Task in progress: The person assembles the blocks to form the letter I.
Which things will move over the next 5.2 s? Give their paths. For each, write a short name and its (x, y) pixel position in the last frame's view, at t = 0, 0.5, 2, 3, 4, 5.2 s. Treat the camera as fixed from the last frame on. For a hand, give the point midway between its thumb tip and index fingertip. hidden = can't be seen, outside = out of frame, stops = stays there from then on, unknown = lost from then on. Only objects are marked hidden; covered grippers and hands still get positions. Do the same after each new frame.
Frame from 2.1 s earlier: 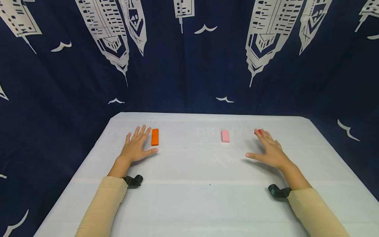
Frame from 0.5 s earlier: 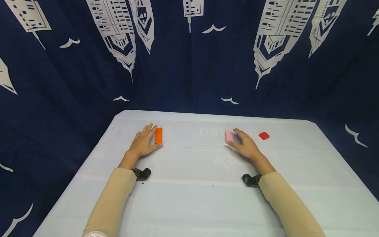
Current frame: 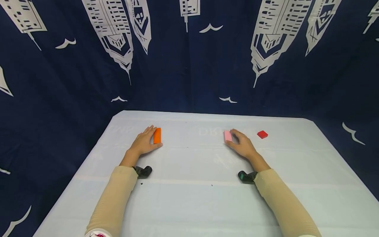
long orange block: (158, 136) (157, 136) (156, 136) (166, 136) (178, 138) (196, 143)
left hand: (163, 136) (163, 136) (162, 135) (171, 136) (185, 138) (202, 144)

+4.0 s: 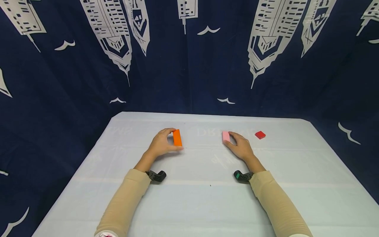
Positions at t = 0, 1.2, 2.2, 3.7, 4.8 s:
long orange block: (177, 138) (195, 144) (202, 149) (202, 153) (202, 153)
left hand: (183, 139) (201, 145) (208, 150) (208, 153) (207, 150)

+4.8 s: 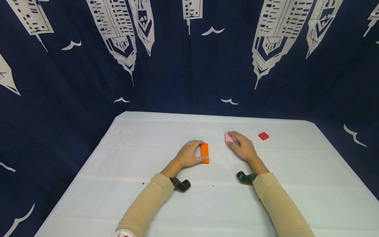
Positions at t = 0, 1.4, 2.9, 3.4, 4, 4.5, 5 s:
pink rectangular block: (229, 138) (231, 140) (219, 150) (215, 155) (211, 162) (208, 167) (206, 169)
right hand: (233, 137) (235, 140) (222, 152) (218, 156) (214, 165) (212, 170) (210, 172)

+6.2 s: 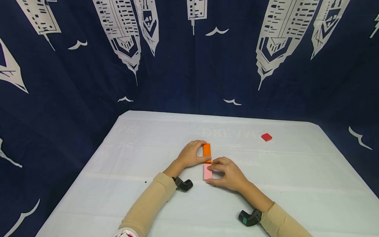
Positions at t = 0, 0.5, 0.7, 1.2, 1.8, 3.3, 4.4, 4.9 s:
right hand: (211, 175) (211, 174) (211, 174) (212, 173) (211, 174) (211, 173) (216, 165) (226, 153)

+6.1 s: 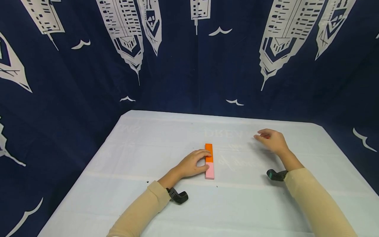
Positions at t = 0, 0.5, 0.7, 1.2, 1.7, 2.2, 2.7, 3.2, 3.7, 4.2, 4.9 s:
small red square block: (269, 138) (269, 138) (269, 138) (269, 138) (269, 137) (267, 135) (261, 132) (254, 129) (245, 129) (237, 129) (222, 131)
right hand: (260, 134) (267, 132) (269, 131) (273, 135) (274, 137) (271, 134) (265, 130) (258, 129) (249, 128) (241, 128) (226, 132)

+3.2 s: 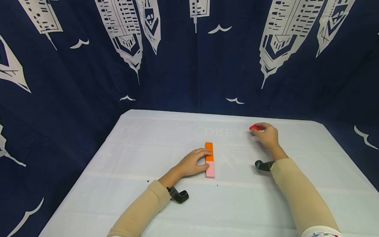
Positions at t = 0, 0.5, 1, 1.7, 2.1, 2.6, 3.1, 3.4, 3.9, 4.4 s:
small red square block: (255, 128) (246, 127) (237, 127) (223, 130) (216, 133) (210, 136) stops
right hand: (258, 127) (250, 126) (241, 127) (226, 130) (219, 133) (213, 136) stops

